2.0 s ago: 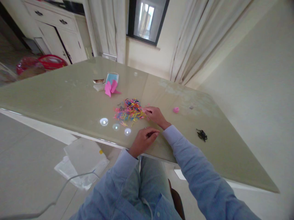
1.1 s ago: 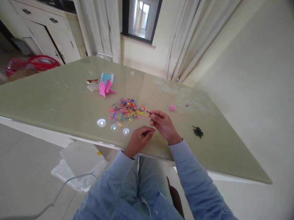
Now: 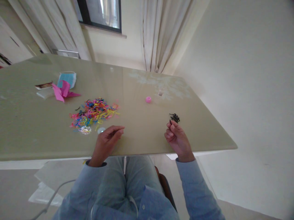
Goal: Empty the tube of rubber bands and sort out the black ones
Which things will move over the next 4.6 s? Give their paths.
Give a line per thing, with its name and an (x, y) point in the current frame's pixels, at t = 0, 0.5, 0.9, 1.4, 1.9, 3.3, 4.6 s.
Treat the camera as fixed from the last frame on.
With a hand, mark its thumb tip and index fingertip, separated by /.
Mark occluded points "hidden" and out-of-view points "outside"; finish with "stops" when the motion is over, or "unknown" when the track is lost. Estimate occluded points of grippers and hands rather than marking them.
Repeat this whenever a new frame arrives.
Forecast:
left hand: (124, 130)/(125, 129) (124, 130)/(125, 129) (124, 130)/(125, 129) (115, 124)/(119, 124) (70, 112)/(75, 108) (83, 114)/(83, 115) (91, 115)/(91, 115)
right hand: (171, 126)/(171, 122) (179, 120)/(179, 118) (174, 124)/(173, 122) (166, 128)/(165, 126) stops

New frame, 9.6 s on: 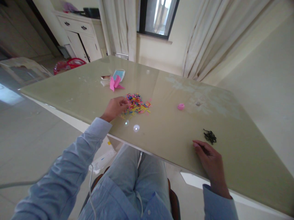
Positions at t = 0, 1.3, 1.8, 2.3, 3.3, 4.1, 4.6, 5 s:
black rubber band: hidden (168, 127) (207, 133) hidden hidden hidden hidden hidden
black rubber band: hidden hidden hidden hidden hidden hidden (143, 95) (162, 109)
left hand: (131, 105)/(127, 106) (168, 124)/(170, 125) (210, 135)/(206, 132) (209, 129)/(211, 130) (160, 125)/(161, 127) (158, 129)/(161, 131) (158, 128)/(164, 127) (158, 126)/(162, 128)
right hand: (195, 144)/(192, 142) (196, 144)/(192, 142) (196, 145)/(191, 143) (197, 144)/(192, 142) (184, 134)/(182, 134) (141, 98)/(139, 99) (145, 95)/(144, 97) (164, 112)/(162, 113)

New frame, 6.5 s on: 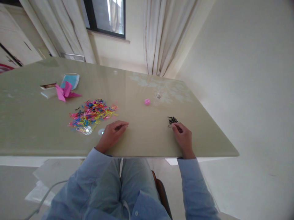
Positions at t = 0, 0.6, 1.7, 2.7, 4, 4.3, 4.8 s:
left hand: (127, 126)/(128, 125) (127, 127)/(129, 127) (100, 111)/(103, 112) (96, 108)/(97, 111) (102, 111)/(103, 111) (101, 110)/(101, 112) (96, 105)/(98, 109)
right hand: (173, 125)/(171, 125) (168, 128)/(166, 128) stops

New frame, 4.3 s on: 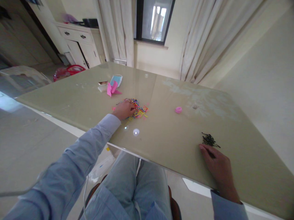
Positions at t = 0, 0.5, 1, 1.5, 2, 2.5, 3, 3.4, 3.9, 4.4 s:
black rubber band: hidden hidden (151, 119) (174, 133) (191, 130) hidden hidden hidden hidden hidden
left hand: (135, 109)/(134, 110) (133, 104)/(133, 107) (149, 118)/(147, 123) (172, 131)/(170, 135) (189, 129)/(187, 132) (206, 136)/(205, 138) (170, 134)/(172, 135) (157, 133)/(159, 135) (157, 136)/(160, 139) (156, 136)/(160, 139)
right hand: (201, 147)/(200, 146) (201, 146)/(199, 145) (201, 146)/(199, 146) (203, 146)/(199, 145) (202, 146)/(197, 145) (204, 147)/(198, 145) (203, 147)/(200, 146) (167, 128)/(164, 124) (134, 111)/(132, 112) (133, 110)/(134, 112)

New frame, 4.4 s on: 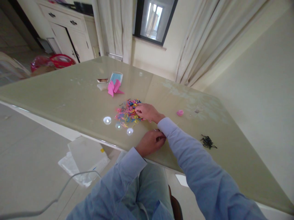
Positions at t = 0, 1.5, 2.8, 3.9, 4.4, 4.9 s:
black rubber band: hidden (139, 109) (207, 147) hidden hidden hidden
left hand: (163, 139)/(166, 143) (163, 138)/(167, 139) (164, 136)/(163, 137) (162, 132)/(160, 133) (142, 112)/(142, 111) (141, 114)/(139, 117)
right hand: (137, 111)/(137, 114) (138, 110)/(137, 112) (213, 146)/(208, 147) (197, 148)/(191, 145) (190, 148)/(185, 147) (191, 148)/(186, 147)

